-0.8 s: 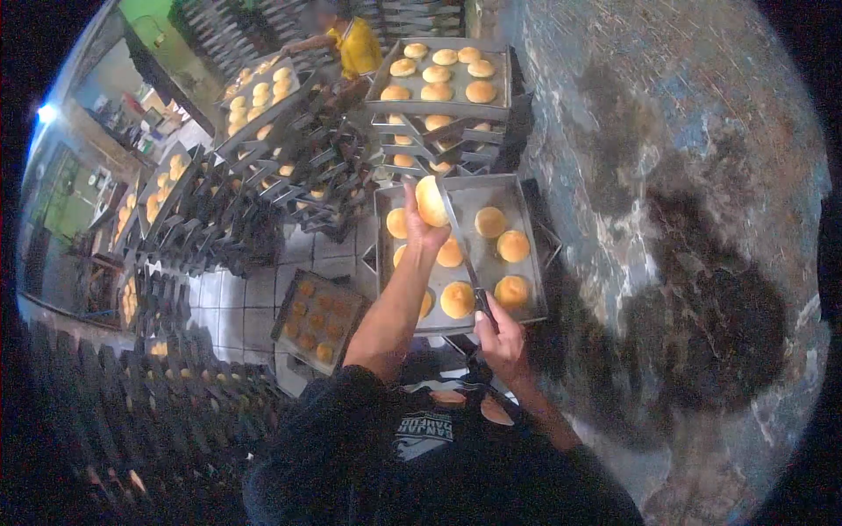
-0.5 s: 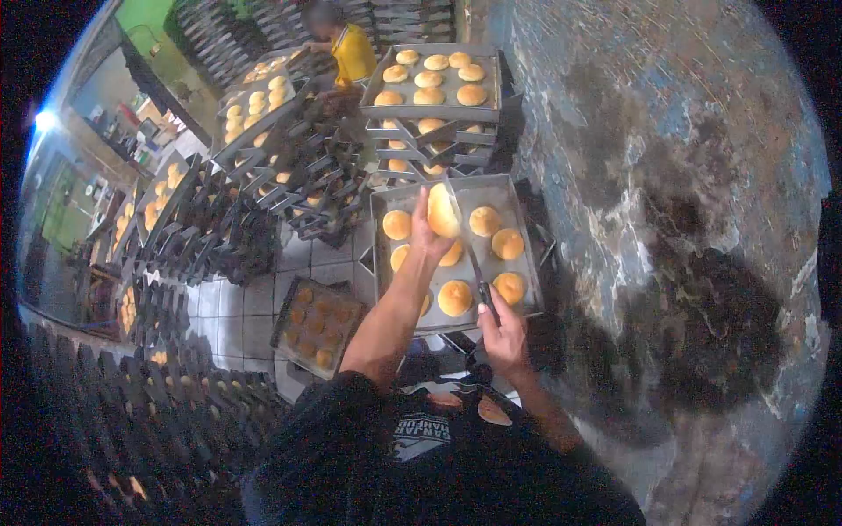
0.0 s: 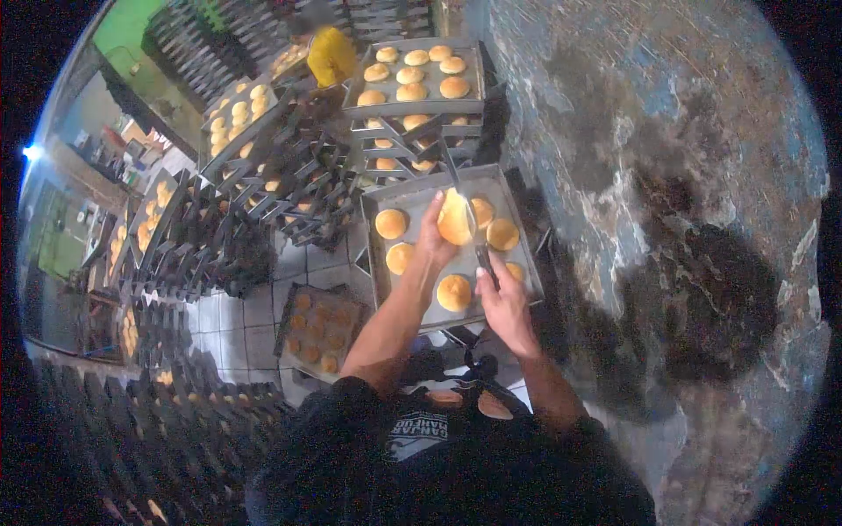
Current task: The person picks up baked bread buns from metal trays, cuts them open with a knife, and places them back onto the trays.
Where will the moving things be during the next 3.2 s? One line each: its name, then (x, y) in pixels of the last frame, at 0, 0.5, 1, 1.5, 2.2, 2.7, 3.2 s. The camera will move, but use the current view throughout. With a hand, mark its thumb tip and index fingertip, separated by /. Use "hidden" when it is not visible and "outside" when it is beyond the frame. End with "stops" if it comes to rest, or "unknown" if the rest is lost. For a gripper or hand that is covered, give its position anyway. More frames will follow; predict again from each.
long knife with dark handle: (471, 221) (464, 255) (471, 261) (455, 234) (490, 287) (502, 284) (501, 294)
round golden bread bun: (455, 218) (439, 217) (457, 233) (451, 230) (430, 192) (425, 202) (425, 202)
left hand: (437, 193)/(454, 194) (430, 193)/(437, 190) (445, 209)/(451, 206) (438, 202)/(448, 202) (412, 180)/(423, 185) (455, 249)/(448, 227) (394, 217)/(378, 217)
right hand: (481, 276)/(488, 257) (478, 303)/(483, 277) (477, 292)/(478, 273) (468, 276)/(470, 264) (496, 327)/(496, 319) (506, 321)/(507, 310) (505, 328)/(504, 322)

